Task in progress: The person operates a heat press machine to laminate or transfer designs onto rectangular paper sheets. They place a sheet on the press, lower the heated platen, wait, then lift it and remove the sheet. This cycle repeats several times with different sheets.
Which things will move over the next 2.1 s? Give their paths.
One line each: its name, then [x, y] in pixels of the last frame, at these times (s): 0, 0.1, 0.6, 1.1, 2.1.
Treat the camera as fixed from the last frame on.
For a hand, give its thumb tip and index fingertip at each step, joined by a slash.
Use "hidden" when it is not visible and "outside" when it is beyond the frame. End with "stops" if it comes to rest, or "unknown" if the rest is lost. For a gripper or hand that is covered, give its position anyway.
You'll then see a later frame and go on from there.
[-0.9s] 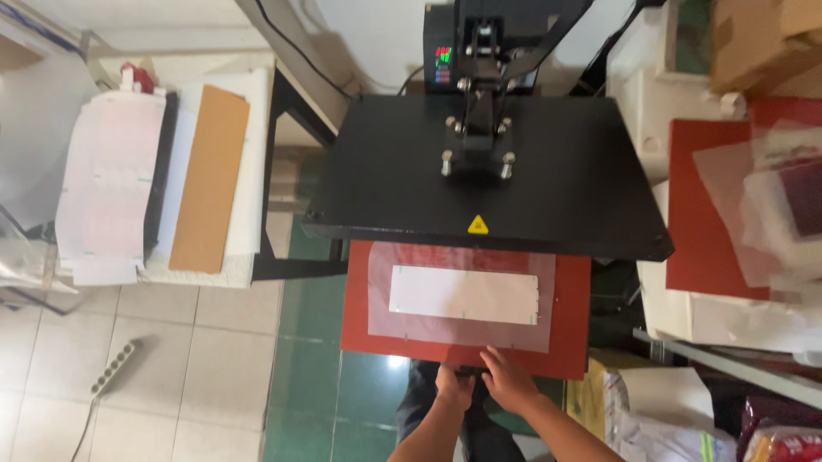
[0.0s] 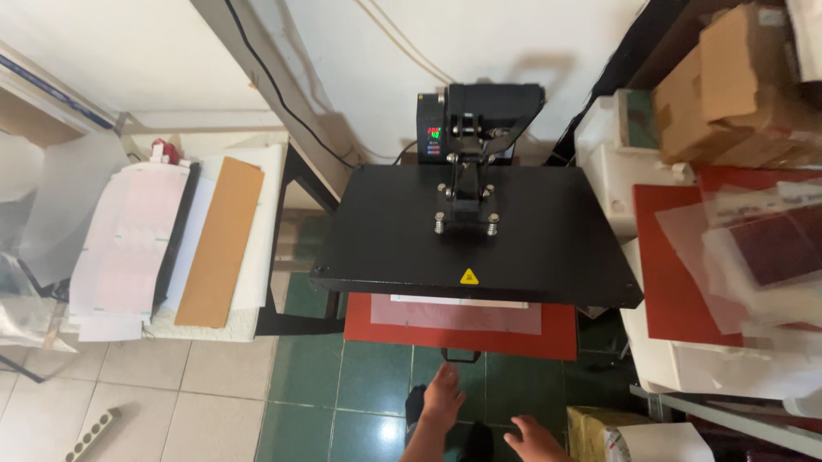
black heat press upper platen with lever handle: [470, 228] [470, 228] [471, 230] [474, 233] [467, 249]
left hand: [453, 360]/[452, 351] [456, 370]/[457, 359] [516, 155]/[517, 61] [507, 89]/[505, 63] [491, 234]/[488, 234]
right hand: [494, 429]/[507, 413] [504, 426]/[515, 412] [543, 234]/[553, 191] [519, 103]/[515, 64] [520, 237]/[511, 228]

